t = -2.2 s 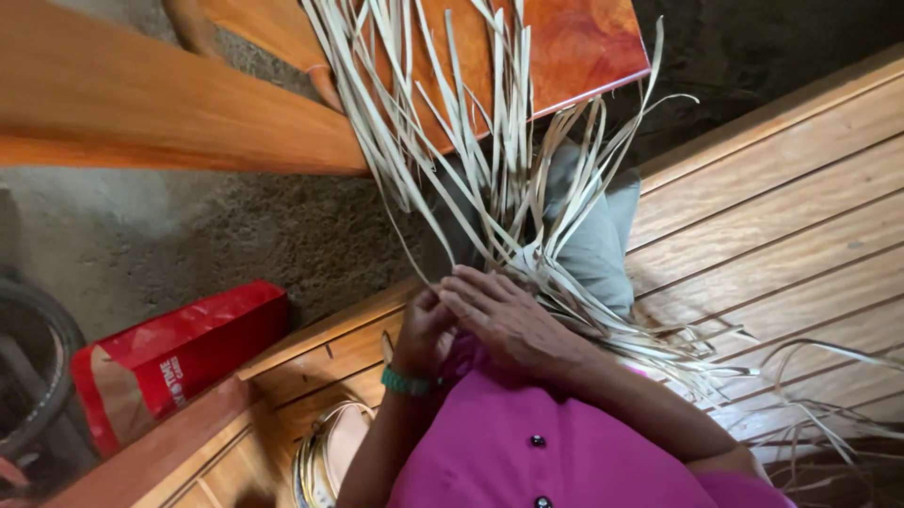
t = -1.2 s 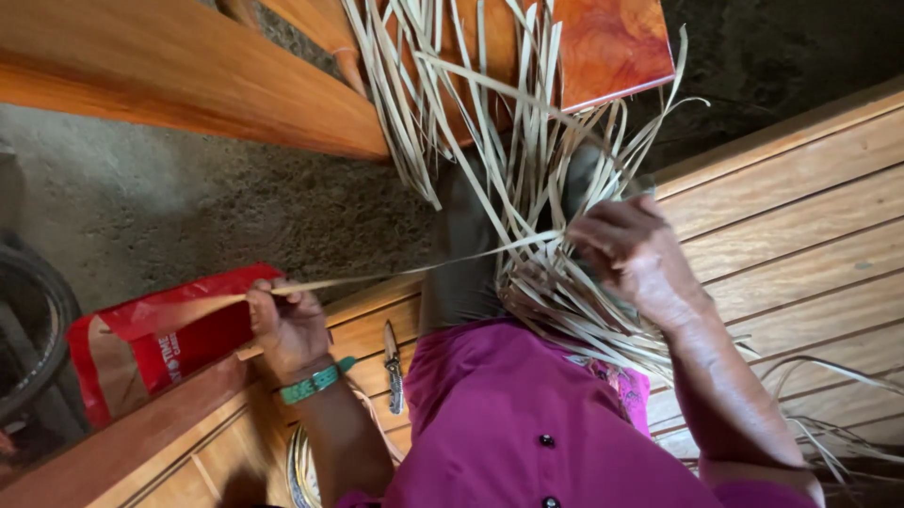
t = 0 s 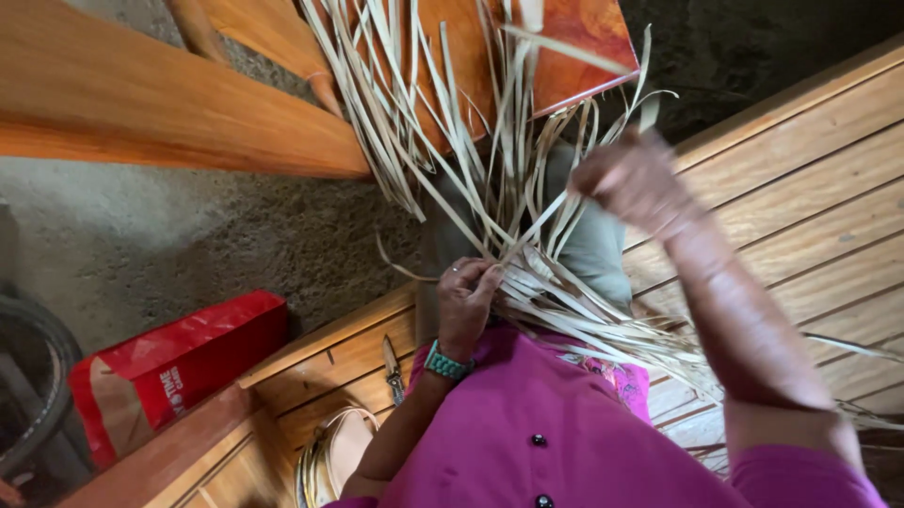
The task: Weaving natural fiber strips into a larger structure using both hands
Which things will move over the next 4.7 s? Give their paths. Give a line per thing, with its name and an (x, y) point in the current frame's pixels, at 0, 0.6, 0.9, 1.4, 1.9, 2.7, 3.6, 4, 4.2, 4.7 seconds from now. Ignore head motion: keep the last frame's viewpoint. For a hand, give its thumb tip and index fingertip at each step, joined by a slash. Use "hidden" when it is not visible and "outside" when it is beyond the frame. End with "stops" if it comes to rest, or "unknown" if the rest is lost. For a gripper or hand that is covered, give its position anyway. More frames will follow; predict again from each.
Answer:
partly woven bundle of pale fiber strips: (525, 275) (520, 272) (519, 264) (552, 278) (547, 277) (532, 275) stops
left hand: (499, 267)/(498, 269) (498, 264)/(498, 271) (479, 270)/(474, 269) (546, 301)/(549, 296) (522, 286)/(524, 282) (496, 297)/(499, 293) (503, 266)/(504, 267) (502, 265)/(508, 269) (503, 264)/(503, 270) (510, 273)/(509, 276)
right hand: (588, 179)/(589, 204) (524, 262)/(516, 242) (503, 311)/(494, 300) (578, 282)/(574, 285) (608, 251)/(601, 251) (662, 193)/(656, 201) (548, 276)/(528, 234) (507, 287)/(501, 278) (489, 120)/(537, 166) (493, 258)/(507, 255)

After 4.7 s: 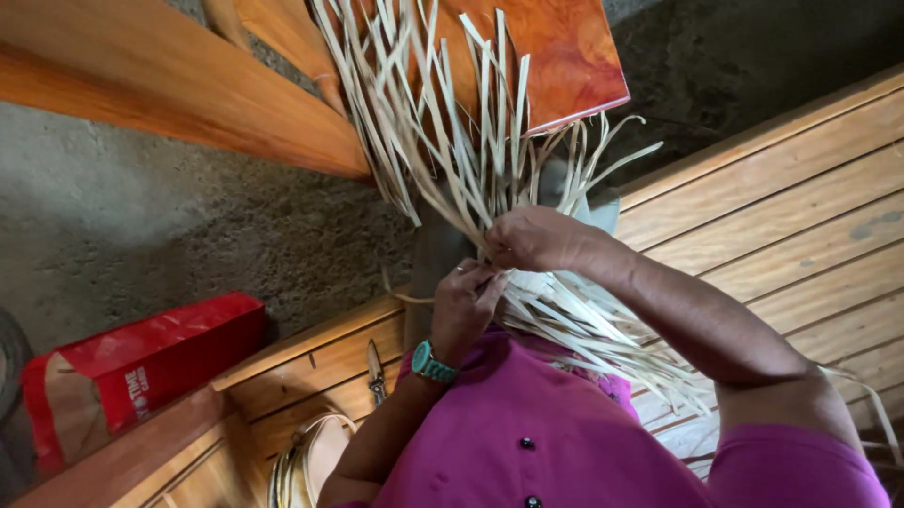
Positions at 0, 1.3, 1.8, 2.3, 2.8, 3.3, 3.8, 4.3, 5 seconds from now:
left hand: (505, 275)/(502, 279) (500, 270)/(505, 283) (507, 278)/(502, 278) (510, 275)/(505, 270) (497, 266)/(502, 277) (513, 270)/(515, 274) (510, 263)/(505, 263) (512, 258)/(504, 278) (496, 265)/(512, 253)
right hand: (488, 261)/(500, 259) (500, 286)/(500, 288) (493, 265)/(506, 267) (493, 261)/(511, 255) (503, 275)/(506, 278) (499, 260)/(504, 263) (500, 249)/(504, 253) (515, 271)/(509, 274) (511, 248)/(530, 250)

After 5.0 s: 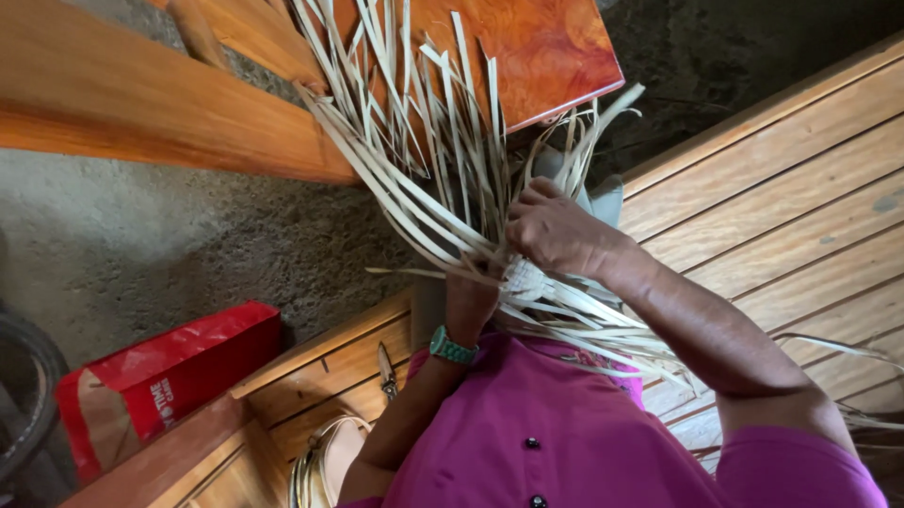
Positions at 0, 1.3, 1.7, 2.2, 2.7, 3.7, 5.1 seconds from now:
partly woven bundle of pale fiber strips: (524, 279) (514, 282) (524, 283) (505, 290) (498, 289) (505, 284) (517, 283)
single pale fiber strip: hidden hidden hidden hidden hidden (333, 138) (596, 230)
left hand: (494, 263)/(509, 250) (469, 249)/(477, 261) (502, 266)/(494, 266) (459, 267)/(459, 264) (257, 272)/(182, 302) (369, 224)/(361, 212) (498, 258)/(492, 260)
right hand: (505, 246)/(525, 247) (698, 289)/(734, 265) (596, 257)/(612, 232) (498, 321)/(513, 324) (498, 321)/(510, 323) (498, 320)/(511, 323) (511, 266)/(520, 271)

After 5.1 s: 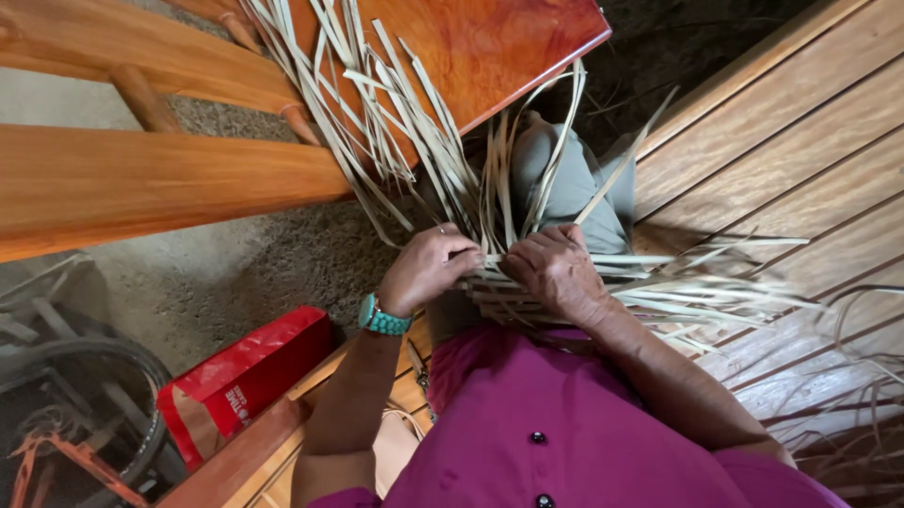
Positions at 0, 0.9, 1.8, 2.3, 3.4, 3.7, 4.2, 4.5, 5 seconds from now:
single pale fiber strip: (586, 212) (577, 244) (580, 233) (572, 235) (559, 244) (558, 244) (561, 248) hidden hidden
left hand: (483, 258)/(480, 259) (475, 264)/(469, 270) (451, 279)/(468, 281) (466, 267)/(465, 262) (469, 269)/(466, 274) stops
right hand: (501, 263)/(511, 266) (640, 217)/(654, 211) (475, 266)/(474, 261) (473, 268)/(474, 264) (491, 308)/(513, 307) (473, 315)/(504, 318) (470, 310)/(485, 302) (472, 266)/(475, 275) (472, 256)/(479, 255)

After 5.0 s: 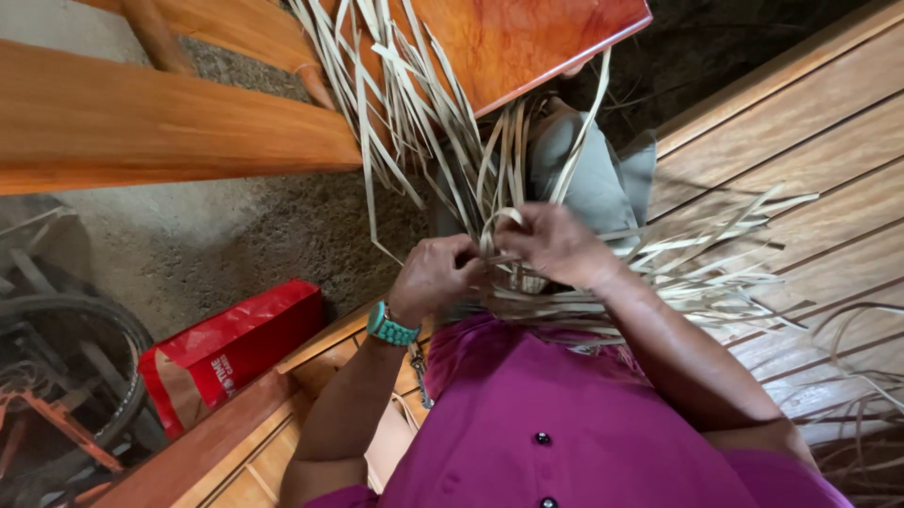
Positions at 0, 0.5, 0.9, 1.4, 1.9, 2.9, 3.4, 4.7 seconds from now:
left hand: (486, 260)/(483, 260) (483, 258)/(483, 259) (493, 258)/(489, 264) (495, 257)/(486, 264) (504, 263)/(496, 270) (504, 258)/(486, 268) (511, 257)/(511, 263) (511, 262)/(512, 262)
right hand: (491, 241)/(497, 241) (489, 271)/(502, 264) (504, 279)/(510, 261) (502, 281)/(528, 278) (495, 283)/(514, 294) (507, 250)/(517, 256) (496, 286)/(506, 269) (524, 260)/(531, 279)

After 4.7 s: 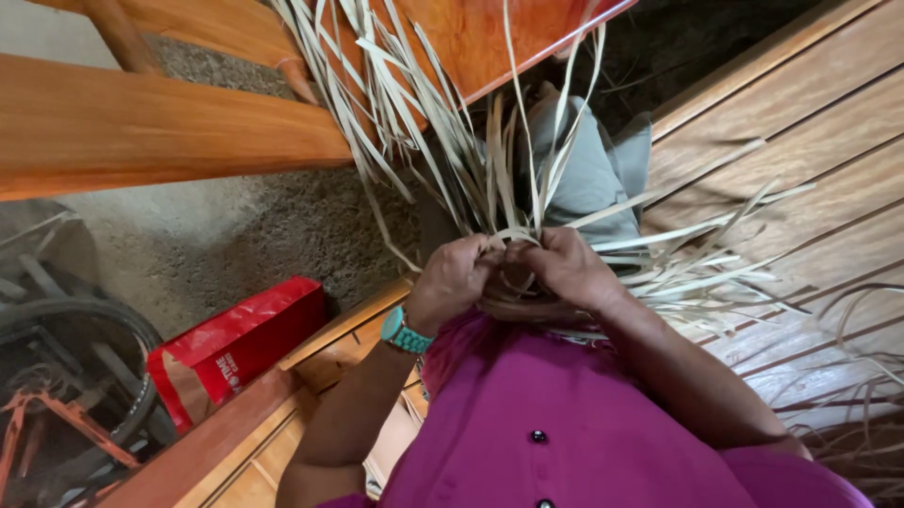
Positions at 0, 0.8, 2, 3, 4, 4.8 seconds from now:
partly woven bundle of pale fiber strips: (520, 274) (519, 272) (521, 277) (523, 277) (523, 260) (502, 267)
left hand: (501, 255)/(502, 255) (502, 245)/(482, 255) (503, 265)/(507, 265) (503, 254)/(497, 257) (515, 239)/(518, 232) (465, 237)/(445, 251)
right hand: (513, 253)/(522, 272) (507, 244)/(504, 248) (512, 281)/(527, 282) (554, 260)/(546, 253) (525, 297)/(522, 254) (520, 326)/(520, 269)

